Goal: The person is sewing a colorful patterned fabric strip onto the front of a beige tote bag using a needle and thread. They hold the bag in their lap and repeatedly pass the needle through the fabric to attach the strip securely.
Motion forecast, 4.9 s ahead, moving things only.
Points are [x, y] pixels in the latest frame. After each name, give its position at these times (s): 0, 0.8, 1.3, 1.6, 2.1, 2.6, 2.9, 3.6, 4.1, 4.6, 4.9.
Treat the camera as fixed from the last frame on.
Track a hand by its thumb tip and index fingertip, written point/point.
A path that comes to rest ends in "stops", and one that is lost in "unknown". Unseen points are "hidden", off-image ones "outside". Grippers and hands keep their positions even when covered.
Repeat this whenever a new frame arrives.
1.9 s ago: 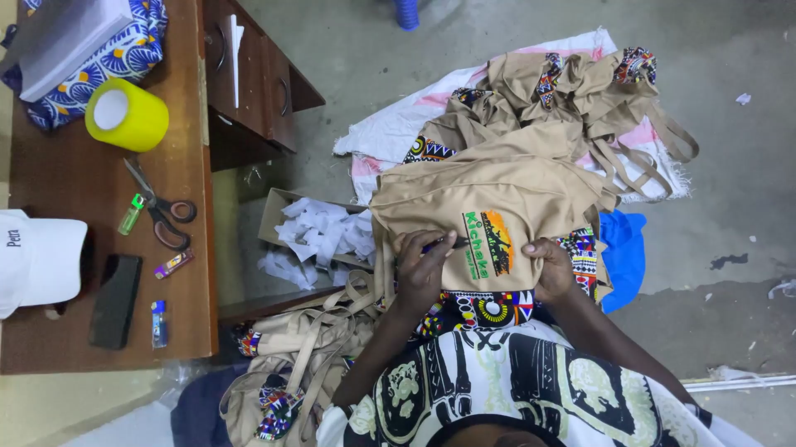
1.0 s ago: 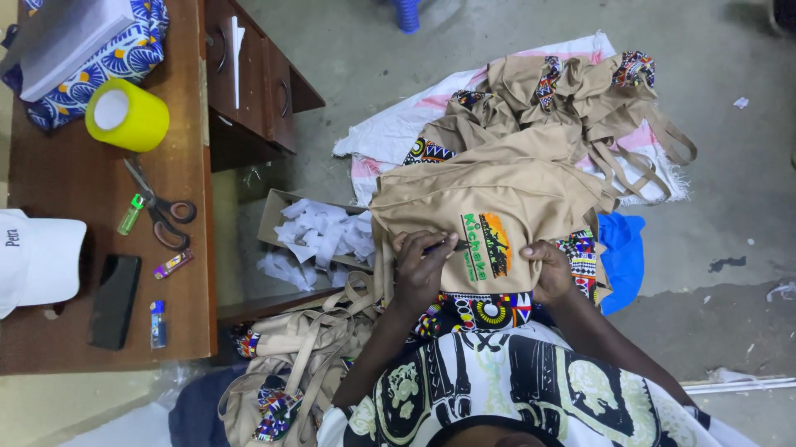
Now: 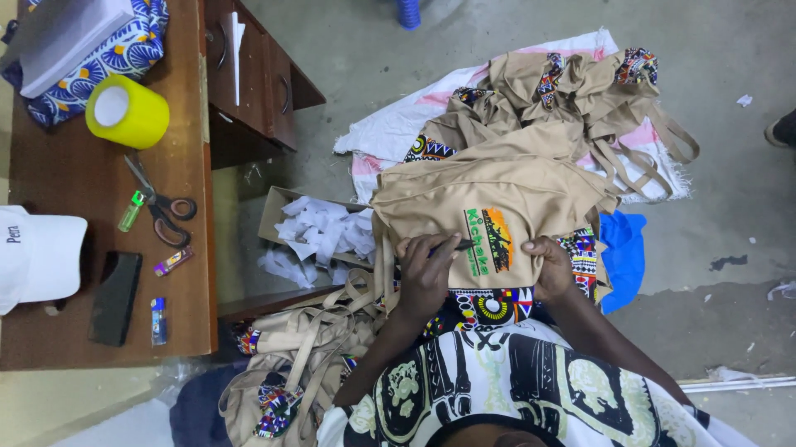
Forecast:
small dark thread snips: [449, 247] [452, 254] [453, 254] [452, 254] [453, 251] [457, 261] [458, 264] [463, 266] [458, 267] [465, 279] [467, 280]
left hand: [456, 249]/[461, 232] [457, 260]/[461, 240] [458, 259]/[462, 237] [459, 259]/[463, 239] [457, 253]/[459, 237] [464, 266]/[464, 247] [466, 267]/[466, 248] [474, 276]/[477, 254] [465, 268]/[466, 251] [471, 286]/[470, 265] [470, 285]/[469, 264]
right hand: [527, 249]/[499, 228] [526, 243]/[497, 225] [526, 246]/[499, 227] [525, 247]/[499, 228] [525, 246]/[499, 230] [524, 237]/[502, 227] [520, 237]/[498, 226] [517, 239]/[495, 232] [517, 242]/[494, 231] [531, 237]/[508, 225] [531, 233]/[504, 221]

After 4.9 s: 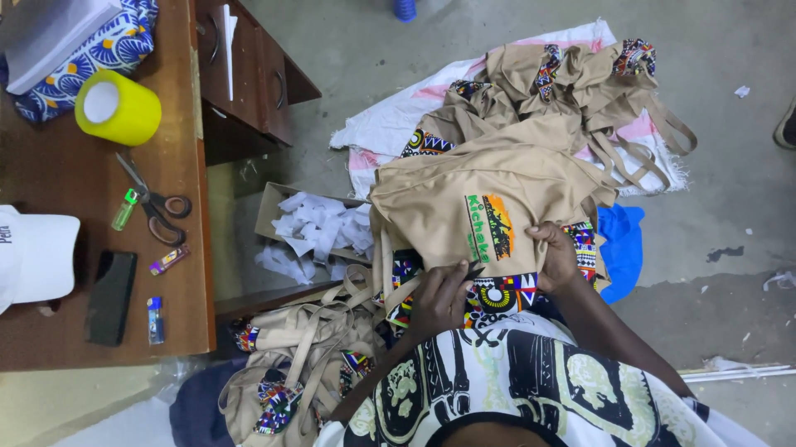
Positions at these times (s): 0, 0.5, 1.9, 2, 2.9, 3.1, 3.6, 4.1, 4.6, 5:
small dark thread snips: [466, 277] [470, 275] [464, 267] [466, 268] [433, 266] [421, 270] [440, 263] [456, 270] [450, 261] [449, 257]
left hand: [470, 282]/[468, 260] [480, 281]/[474, 258] [472, 272]/[465, 255] [472, 273]/[468, 258] [454, 262]/[457, 260] [436, 263]/[433, 270] [450, 265]/[445, 230] [470, 278]/[458, 257] [465, 267]/[453, 248] [459, 262]/[455, 238]
right hand: [531, 229]/[503, 216] [523, 233]/[500, 223] [522, 237]/[501, 225] [522, 237]/[503, 224] [513, 265]/[493, 246] [525, 253]/[502, 237] [525, 257]/[494, 232] [524, 252]/[495, 225] [521, 256]/[491, 234] [525, 259]/[496, 236]

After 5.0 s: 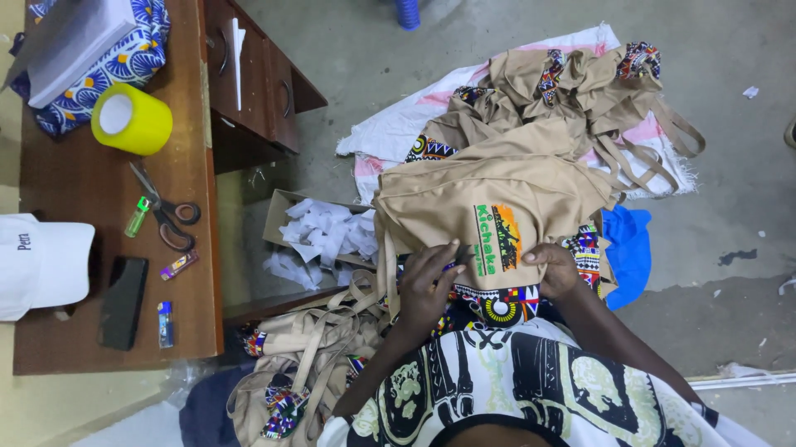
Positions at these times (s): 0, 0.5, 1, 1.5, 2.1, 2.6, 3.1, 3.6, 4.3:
small dark thread snips: [453, 261] [453, 256] [451, 263] [454, 267] [454, 267] [452, 267] [453, 268] [449, 272] [461, 246]
left hand: [463, 266]/[459, 242] [455, 263]/[462, 241] [465, 271]/[461, 249] [471, 272]/[468, 250] [470, 264]/[467, 251] [469, 269]/[464, 249] [467, 267]/[465, 249] [470, 264]/[468, 250] [472, 250]/[470, 229]
right hand: [530, 263]/[500, 240] [530, 261]/[495, 235] [527, 251]/[503, 236] [521, 256]/[493, 238] [518, 260]/[493, 242] [523, 260]/[496, 238] [525, 260]/[498, 238] [525, 262]/[499, 241] [517, 284]/[506, 271]

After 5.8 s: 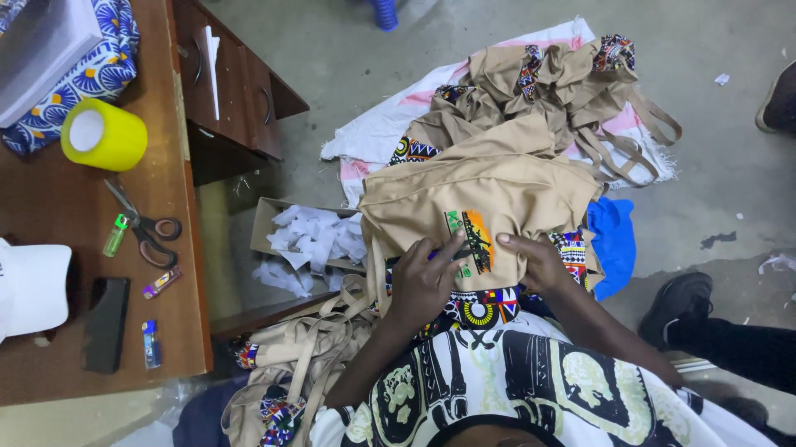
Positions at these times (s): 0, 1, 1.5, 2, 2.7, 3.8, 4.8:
small dark thread snips: [449, 253] [448, 250] [451, 252] [453, 298] hidden [446, 244] [442, 240]
left hand: [461, 260]/[463, 233] [455, 259]/[462, 239] [460, 255]/[466, 240] [468, 314]/[499, 310] [458, 261]/[482, 244] [454, 256]/[461, 230] [447, 253]/[458, 233]
right hand: [496, 240]/[488, 218] [498, 239]/[488, 228] [496, 247]/[484, 231] [490, 244]/[509, 263] [488, 240]/[481, 216] [501, 253]/[492, 227] [511, 256]/[507, 236]

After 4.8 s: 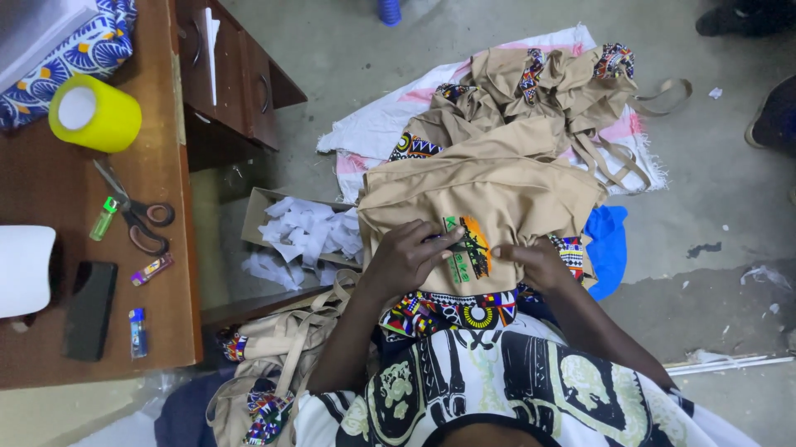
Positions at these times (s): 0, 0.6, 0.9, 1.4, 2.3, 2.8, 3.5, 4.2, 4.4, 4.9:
small dark thread snips: [445, 240] [445, 240] [446, 242] [450, 242] [457, 247] [455, 253] [451, 261] stops
left hand: [450, 253]/[462, 233] [451, 249]/[461, 237] [451, 251]/[458, 237] [458, 248]/[467, 236] [461, 251]/[472, 226] [406, 232]/[402, 207] [463, 271]/[469, 246] [459, 268]/[468, 254] stops
right hand: [509, 258]/[505, 238] [502, 255]/[498, 232] [498, 254]/[494, 228] [501, 251]/[498, 228] [501, 256]/[498, 238] [505, 235]/[489, 229] [502, 241]/[493, 230] [495, 238]/[482, 238] [501, 241]/[490, 240] [501, 244]/[492, 236]

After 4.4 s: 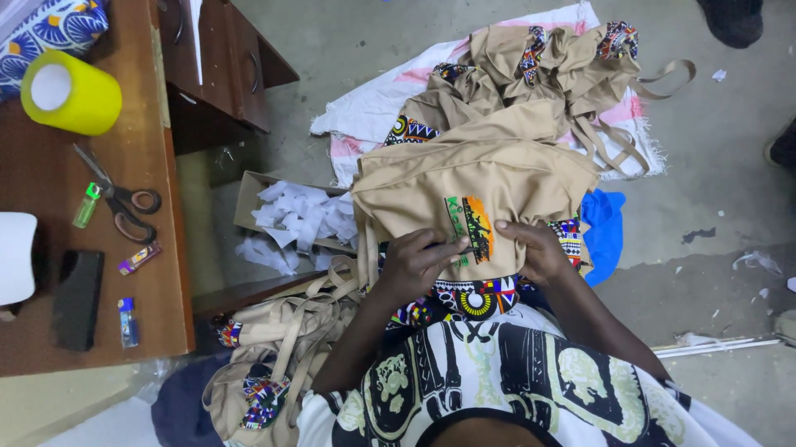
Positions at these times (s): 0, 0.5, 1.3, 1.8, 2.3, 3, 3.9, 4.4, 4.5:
small dark thread snips: [449, 248] [450, 249] [458, 262] stops
left hand: [456, 256]/[465, 244] [455, 252]/[466, 240] [463, 270]/[470, 250] [464, 277]/[470, 263] [467, 268]/[473, 249] [463, 270]/[473, 250] [470, 266]/[474, 248] [465, 267]/[467, 254] [464, 266]/[467, 258]
right hand: [499, 229]/[488, 228] [499, 231]/[490, 224] [514, 211]/[494, 214] [505, 209]/[479, 214] [487, 246]/[480, 238] [498, 234]/[488, 229] [499, 239]/[489, 233] [502, 249]/[493, 234] [504, 247]/[496, 231]

